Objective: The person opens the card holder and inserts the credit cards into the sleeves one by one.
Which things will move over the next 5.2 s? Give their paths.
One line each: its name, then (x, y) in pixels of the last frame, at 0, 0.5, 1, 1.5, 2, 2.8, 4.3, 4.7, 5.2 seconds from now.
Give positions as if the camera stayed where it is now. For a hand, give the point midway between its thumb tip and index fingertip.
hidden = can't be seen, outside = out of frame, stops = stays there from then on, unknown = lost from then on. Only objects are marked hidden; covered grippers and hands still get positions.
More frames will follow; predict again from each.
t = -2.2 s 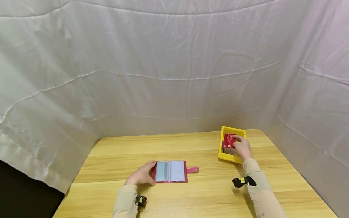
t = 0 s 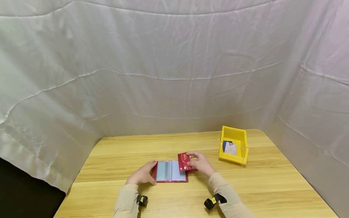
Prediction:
red VIP card: (185, 162) (177, 168) stops
right hand: (188, 158) (179, 164) (178, 165) stops

